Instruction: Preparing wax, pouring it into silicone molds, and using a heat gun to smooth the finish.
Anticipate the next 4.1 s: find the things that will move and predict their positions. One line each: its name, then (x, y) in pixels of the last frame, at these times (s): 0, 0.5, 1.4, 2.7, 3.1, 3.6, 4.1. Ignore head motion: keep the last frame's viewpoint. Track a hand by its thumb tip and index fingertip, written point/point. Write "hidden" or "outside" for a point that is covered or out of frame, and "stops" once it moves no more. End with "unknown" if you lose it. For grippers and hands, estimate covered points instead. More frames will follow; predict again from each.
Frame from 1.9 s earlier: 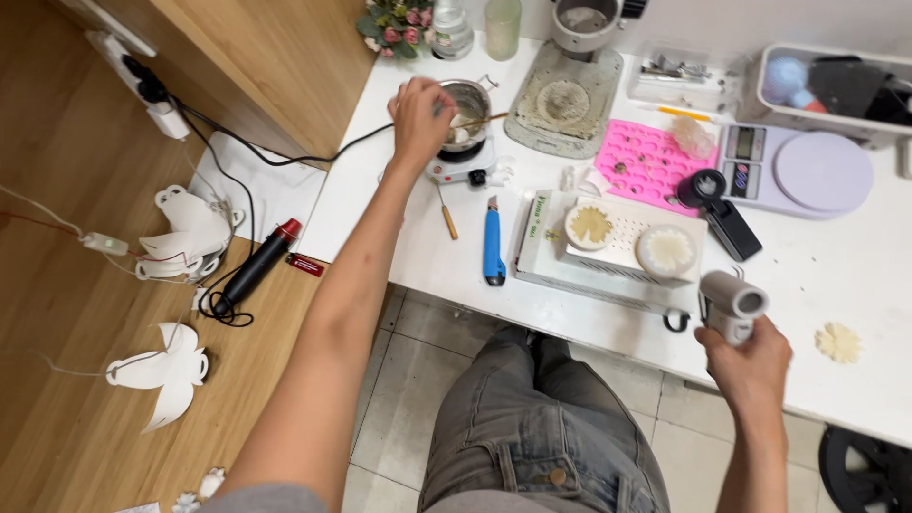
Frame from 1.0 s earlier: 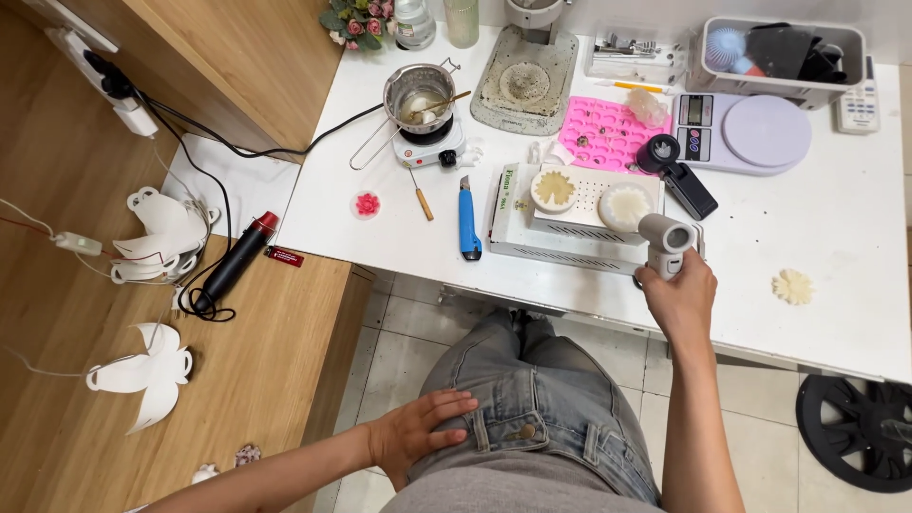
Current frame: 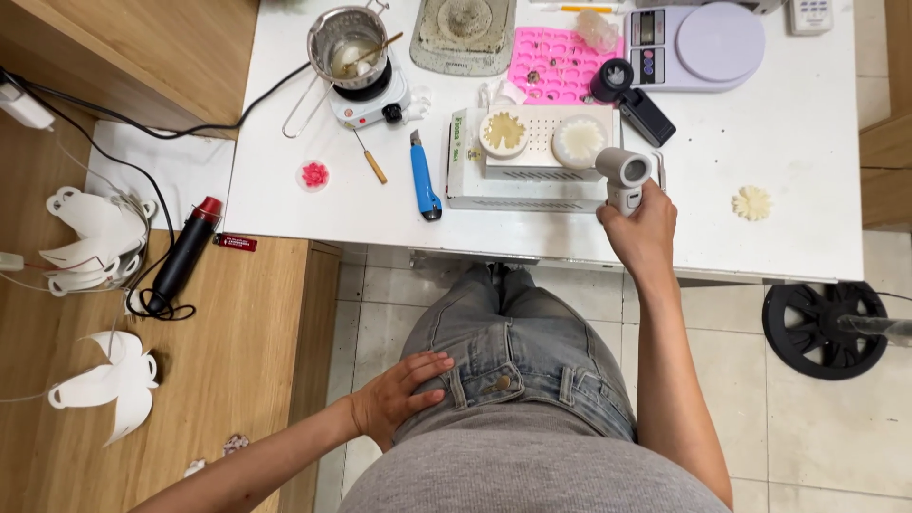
small grey handheld blower: (624, 178) (624, 180) (621, 180) (617, 184) (616, 188) (611, 190) (609, 196)
left hand: (410, 473)/(442, 393) (418, 468)/(442, 395) (424, 470)/(444, 394) (425, 476)/(447, 398) (428, 461)/(450, 405) (436, 407)/(447, 395) (424, 402)/(443, 375)
right hand: (606, 207)/(617, 192) (606, 210)/(618, 191) (604, 210)/(617, 190) (602, 214)/(610, 197) (602, 217)/(614, 202) (594, 218)/(606, 200) (592, 225)/(605, 210)

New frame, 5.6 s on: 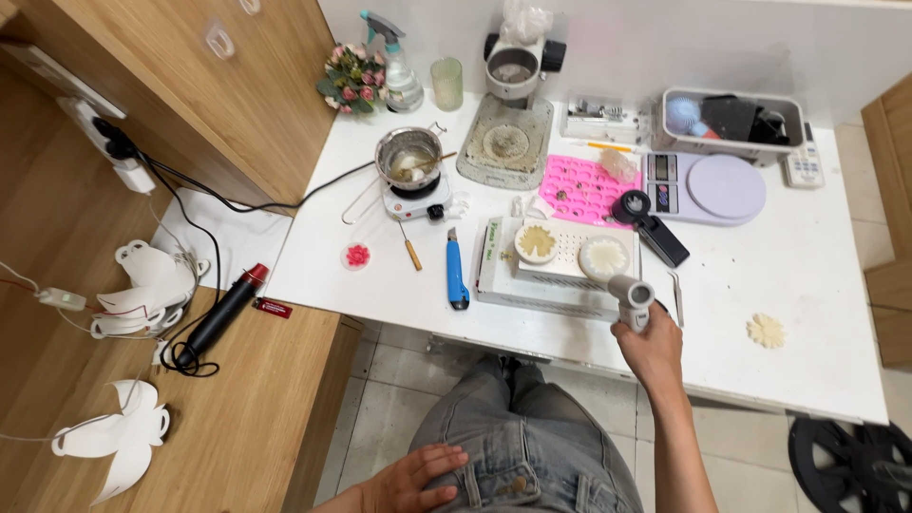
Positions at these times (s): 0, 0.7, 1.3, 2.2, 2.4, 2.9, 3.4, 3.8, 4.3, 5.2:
small grey handheld blower: (633, 302) (631, 285) (634, 269) (656, 269) (654, 273) (652, 275) (655, 276) (655, 274) (654, 273) (646, 273)
left hand: (445, 501)/(453, 489) outside/(453, 498) (442, 437)/(476, 390) (608, 282)/(610, 230) (601, 279)/(621, 229) (604, 278)/(617, 229) (599, 281)/(614, 227) (607, 278)/(612, 228) (601, 279)/(605, 227) (598, 272)/(617, 229)
right hand: (619, 328)/(632, 313) (624, 311)/(632, 298) (623, 303)/(632, 288) (640, 298)/(650, 282) (637, 301)/(648, 287) (635, 304)/(646, 292) (637, 304)/(647, 292) (639, 303)/(648, 292) (637, 301)/(647, 290) (631, 303)/(642, 290)

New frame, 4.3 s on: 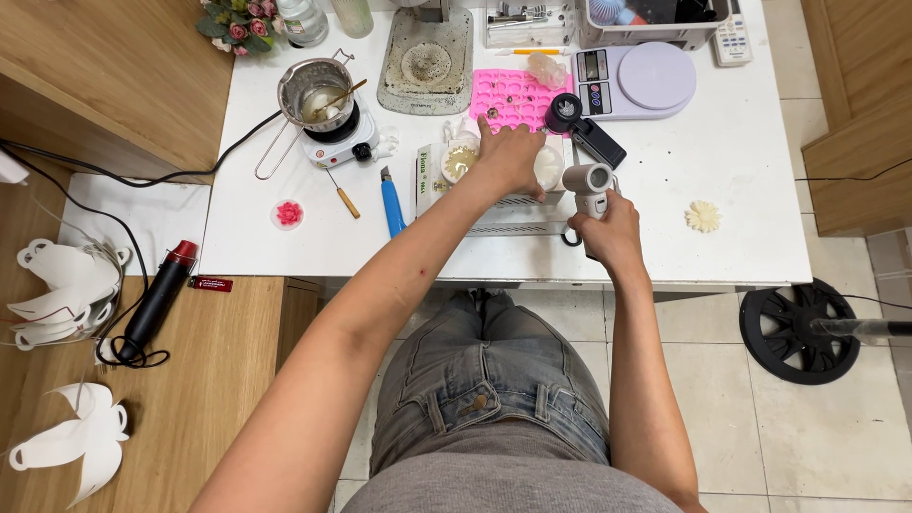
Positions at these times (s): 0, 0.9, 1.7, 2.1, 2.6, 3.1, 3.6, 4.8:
left hand: (538, 204)/(536, 146) (534, 197)/(548, 147) (525, 189)/(557, 144) (535, 200)/(552, 145) (546, 193)/(546, 131) (554, 201)/(549, 135) (553, 199)/(532, 134) (546, 200)/(558, 130)

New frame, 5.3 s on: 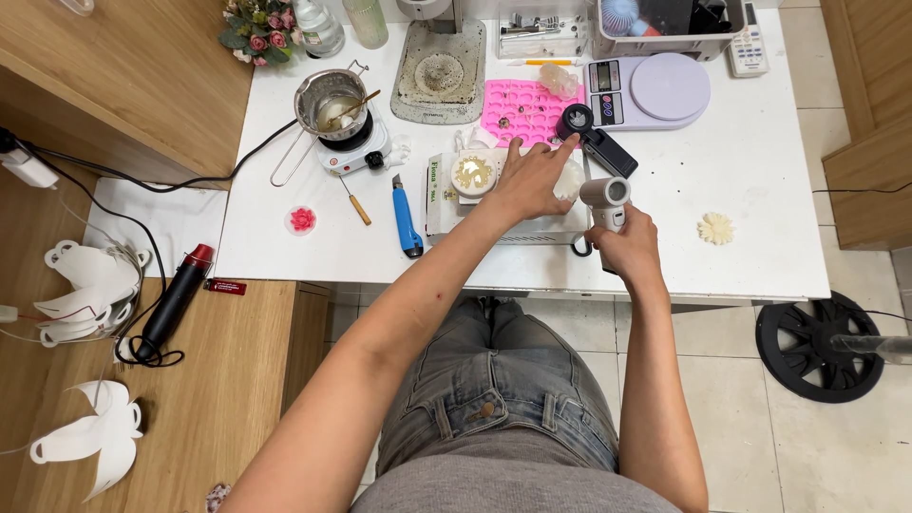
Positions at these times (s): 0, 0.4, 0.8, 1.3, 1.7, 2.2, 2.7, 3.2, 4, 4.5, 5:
small grey handheld blower: (607, 201) (608, 203) (600, 201) (600, 202) (604, 202) (607, 200) (610, 198) (612, 197) (611, 197) (613, 199) (600, 182)
left hand: (568, 210)/(573, 133) (557, 207)/(566, 140) (555, 195)/(564, 132) (564, 192)/(566, 129) (564, 192)/(568, 139) (564, 195)/(558, 144) (572, 197)/(560, 137) (574, 199)/(557, 143) (572, 207)/(552, 148) (568, 193)/(559, 141) (564, 210)/(544, 131)
right hand: (591, 234)/(599, 218) (592, 235)/(603, 221) (586, 233)/(597, 220) (586, 234)/(598, 220) (588, 235)/(599, 221) (591, 233)/(600, 218) (593, 230)/(602, 213) (596, 230)/(603, 215) (594, 230)/(603, 216) (596, 231)/(603, 216) (590, 214)/(600, 194)

